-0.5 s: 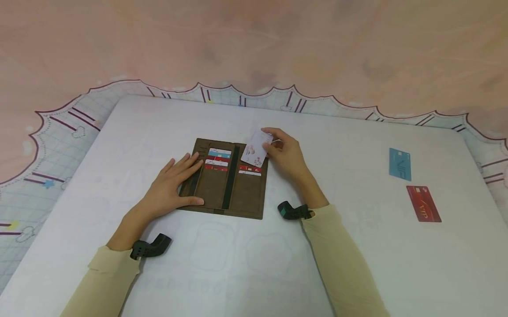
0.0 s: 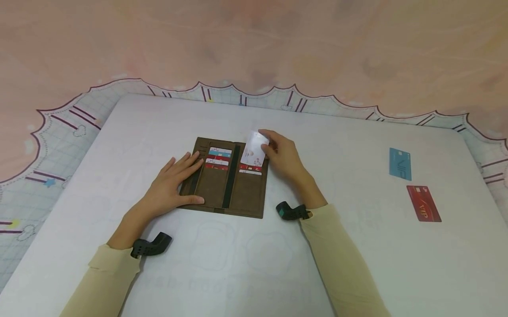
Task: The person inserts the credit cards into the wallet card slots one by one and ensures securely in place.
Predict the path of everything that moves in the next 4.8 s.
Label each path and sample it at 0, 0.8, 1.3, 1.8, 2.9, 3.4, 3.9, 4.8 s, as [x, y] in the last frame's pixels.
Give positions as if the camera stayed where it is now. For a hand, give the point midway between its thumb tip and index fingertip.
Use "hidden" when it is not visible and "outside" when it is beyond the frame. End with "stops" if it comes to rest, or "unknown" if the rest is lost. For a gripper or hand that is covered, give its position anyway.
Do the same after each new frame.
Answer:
white patterned card: [254, 149] [254, 150] [253, 152] [253, 154] [251, 159] stops
right hand: [255, 139] [253, 142] [253, 144] [252, 147] [250, 154] stops

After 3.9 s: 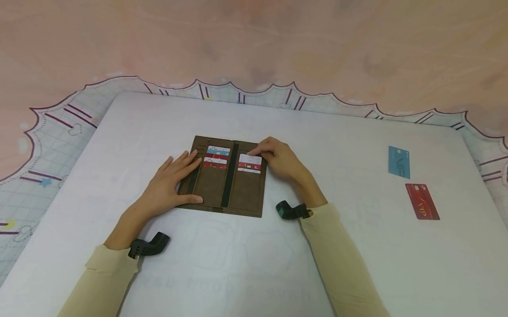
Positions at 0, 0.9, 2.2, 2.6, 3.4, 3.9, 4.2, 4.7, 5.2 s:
right hand: [251, 154] [251, 155] [251, 157] [251, 156] [328, 133] [390, 142] [400, 151] [394, 155] [388, 156]

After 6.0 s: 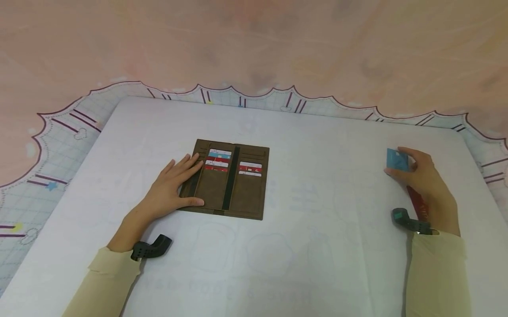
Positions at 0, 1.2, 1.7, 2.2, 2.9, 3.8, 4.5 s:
blue card: [398, 162] [395, 164] [395, 165] [393, 163] [378, 148] [325, 131] [281, 129]
right hand: [388, 158] [390, 161] [389, 159] [390, 154] [381, 138] [325, 121] [281, 120]

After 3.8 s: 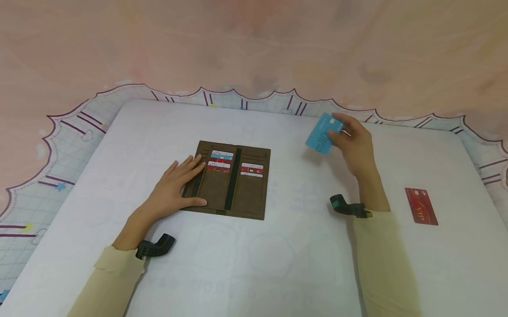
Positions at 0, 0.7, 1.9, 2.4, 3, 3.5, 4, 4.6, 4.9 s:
blue card: [324, 134] [282, 132] [262, 146] [258, 147] [255, 150] [254, 151] [254, 153] stops
right hand: [325, 123] [282, 122] [261, 136] [257, 138] [253, 142] [253, 143] [252, 148] stops

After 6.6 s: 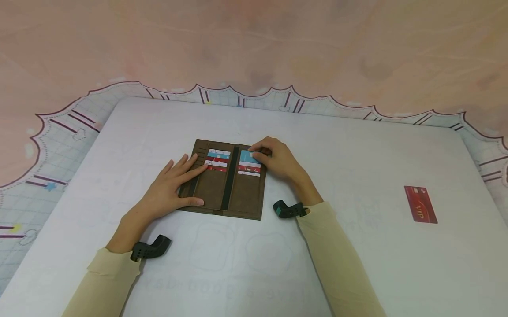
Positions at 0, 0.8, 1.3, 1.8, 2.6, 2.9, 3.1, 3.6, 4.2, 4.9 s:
right hand: [247, 153] [245, 159] [246, 160] [245, 158] [274, 140] [323, 140] [358, 148] [417, 178] [416, 190] [408, 197]

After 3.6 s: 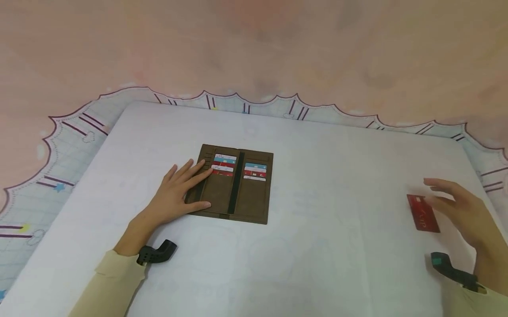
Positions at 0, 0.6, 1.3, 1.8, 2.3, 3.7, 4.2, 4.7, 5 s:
red VIP card: [423, 213] [422, 212] [423, 212] [425, 215] [433, 214] [395, 173] [354, 157] [324, 148] [304, 142]
right hand: [420, 186] [419, 198] [411, 205] [411, 204] [421, 201] [397, 157] [355, 141] [326, 133] [305, 130]

